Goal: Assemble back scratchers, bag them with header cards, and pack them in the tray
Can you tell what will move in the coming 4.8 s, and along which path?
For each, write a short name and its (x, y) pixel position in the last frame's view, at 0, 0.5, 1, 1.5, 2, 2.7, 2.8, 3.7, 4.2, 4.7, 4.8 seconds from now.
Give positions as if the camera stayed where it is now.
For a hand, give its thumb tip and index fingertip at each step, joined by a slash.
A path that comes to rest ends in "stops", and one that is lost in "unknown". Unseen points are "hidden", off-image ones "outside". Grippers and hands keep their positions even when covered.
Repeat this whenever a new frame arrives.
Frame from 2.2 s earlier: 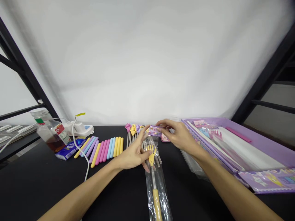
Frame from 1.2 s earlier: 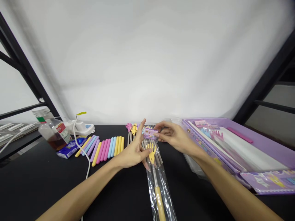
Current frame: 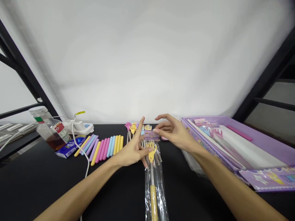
yellow back scratcher in clear bag: (153, 180) (162, 140) (220, 131) (217, 144) hidden hidden hidden hidden hidden hidden hidden
purple header card: (152, 134) (139, 107) (196, 103) hidden hidden hidden hidden hidden hidden hidden hidden
telescopic metal shaft with yellow claw: hidden (154, 145) (154, 145) (154, 145) (154, 145) (154, 145) (154, 144) (160, 140) (159, 129) (171, 125) (171, 123)
yellow handle grip: (122, 144) (122, 144) (122, 144) (122, 144) (122, 144) (122, 144) (122, 144) (122, 147) (132, 132) (142, 139) (143, 140)
left hand: (156, 148)/(140, 119) (152, 117)/(134, 98) (196, 124)/(194, 116) (205, 140)/(207, 132) (153, 125)/(156, 127) (121, 138)/(122, 137) (122, 140)/(122, 138) (123, 140)/(125, 134) (136, 127)/(135, 123) (147, 140)/(151, 138) (147, 140)/(152, 139)
right hand: (155, 128)/(156, 121) (160, 126)/(164, 125) (213, 126)/(211, 123) (210, 137)/(213, 141) (166, 129)/(163, 125) (153, 144)/(153, 140) (153, 143)/(153, 139) (160, 135)/(160, 131) (160, 125)/(162, 116) (174, 111)/(172, 116) (174, 109)/(171, 116)

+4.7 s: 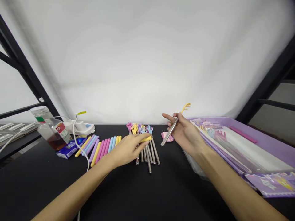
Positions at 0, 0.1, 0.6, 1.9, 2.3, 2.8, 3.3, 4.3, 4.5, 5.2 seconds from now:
telescopic metal shaft with yellow claw: (173, 126) (174, 124) (173, 120) (159, 125) (162, 131) (164, 131) (157, 131) (180, 118) (178, 120) (173, 117)
yellow handle grip: (145, 140) (145, 141) (141, 136) (135, 130) (139, 133) hidden hidden (94, 123) (93, 127) (86, 122)
left hand: (149, 141)/(153, 139) (150, 142)/(154, 140) (145, 137)/(149, 132) (142, 133)/(143, 129) (142, 135)/(144, 131) (149, 138)/(150, 136) (144, 135)/(144, 132) (114, 121)/(115, 122) (127, 126)/(130, 124) (117, 121)/(120, 119)
right hand: (177, 111)/(174, 117) (177, 110)/(174, 116) (176, 112)/(175, 117) (169, 115)/(168, 120) (159, 131)/(165, 136) (160, 134)/(163, 136) (156, 128)/(158, 128) (228, 110)/(219, 111) (217, 112)/(207, 114) unknown

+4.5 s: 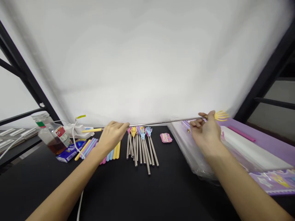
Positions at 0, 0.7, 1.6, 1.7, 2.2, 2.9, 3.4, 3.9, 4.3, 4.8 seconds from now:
telescopic metal shaft with yellow claw: (175, 121) (170, 118) (156, 125) (152, 128) (156, 127) (157, 130) (141, 115) (132, 117) (141, 127) (156, 138)
yellow handle grip: (92, 130) (85, 125) (109, 133) (110, 135) (135, 137) (140, 140) (144, 145) (147, 134) (162, 132) (182, 135)
clear plastic bag: hidden hidden hidden hidden hidden hidden (137, 127) (138, 132) (139, 132) (134, 129)
left hand: (126, 128)/(129, 126) (116, 123)/(119, 122) (134, 129)/(132, 128) (138, 132)/(137, 130) (145, 136)/(149, 133) (147, 140)/(149, 137) (144, 128)/(148, 129) (140, 125)/(141, 125) (135, 128)/(126, 119) (133, 125)/(127, 121)

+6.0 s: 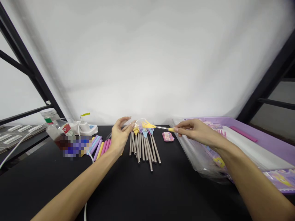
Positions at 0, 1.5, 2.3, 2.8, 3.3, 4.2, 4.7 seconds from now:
telescopic metal shaft with yellow claw: (155, 126) (137, 124) (130, 122) (134, 119) (138, 118) (146, 143) (154, 147)
yellow handle grip: (177, 130) (154, 132) (149, 135) (146, 135) (150, 139) (166, 174) (173, 184)
clear plastic bag: (138, 126) (139, 126) (139, 128) (140, 127) (144, 130) (159, 160) (167, 172)
left hand: (136, 123)/(129, 118) (147, 131)/(140, 122) (146, 128)/(143, 124) (147, 130)/(142, 126) (153, 144)/(149, 126) (144, 130)/(138, 118) (148, 133)/(142, 124)
right hand: (173, 130)/(173, 133) (155, 132)/(160, 133) (153, 137)/(154, 132) (153, 142)/(154, 142) (153, 147)/(159, 146) (164, 170)/(162, 164) (149, 150)/(162, 153)

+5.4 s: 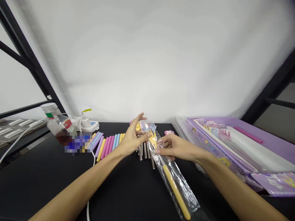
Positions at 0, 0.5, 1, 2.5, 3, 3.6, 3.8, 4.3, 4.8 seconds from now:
telescopic metal shaft with yellow claw: (157, 151) (157, 163) (158, 164) (159, 166) (159, 167) (159, 167) (159, 170) stops
yellow handle grip: (177, 192) (165, 200) (165, 200) (165, 202) (166, 202) (165, 203) (164, 205) (162, 205) (162, 204)
clear plastic bag: (170, 173) (162, 175) (163, 175) (163, 175) (163, 176) (163, 177) stops
pink header card: (169, 133) (169, 133) (171, 134) (180, 120) (171, 126) (164, 128) (159, 125) (158, 128) (160, 127)
left hand: (152, 133)/(144, 113) (156, 142)/(152, 119) (157, 144)/(153, 121) (158, 146)/(154, 121) (158, 146)/(154, 121) (158, 146)/(154, 121) (160, 149)/(153, 122) (160, 151)/(153, 121) (160, 150)/(154, 119)
right hand: (154, 152)/(163, 154) (171, 141)/(167, 127) (169, 139)/(164, 128) (169, 123)/(170, 116) (168, 128)/(167, 119) (164, 126)/(164, 122) (164, 123)/(166, 123) (160, 126)/(162, 124) (162, 125)/(164, 123)

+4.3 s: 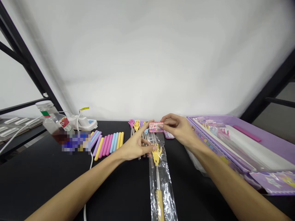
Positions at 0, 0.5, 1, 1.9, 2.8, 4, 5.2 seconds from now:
telescopic metal shaft with yellow claw: (157, 171) (157, 169) (156, 167) (156, 169) (156, 166) (210, 110) (220, 133)
yellow handle grip: (160, 205) (160, 204) (157, 203) (157, 204) (158, 203) (242, 131) (245, 155)
clear plastic bag: (160, 179) (161, 178) (158, 177) (158, 179) (158, 178) (229, 122) (234, 145)
pink header card: (156, 127) (157, 126) (157, 125) (158, 131) (156, 133) (198, 97) (208, 117)
left hand: (159, 150)/(152, 120) (159, 149)/(153, 118) (159, 147)/(152, 130) (160, 148)/(156, 126) (158, 145)/(151, 122) (182, 115)/(175, 108) (169, 139)/(168, 127)
right hand: (158, 124)/(161, 123) (161, 123)/(163, 122) (162, 124)/(163, 122) (158, 127)/(160, 126) (157, 129)/(159, 129) (207, 115)/(211, 113) (175, 133)/(174, 130)

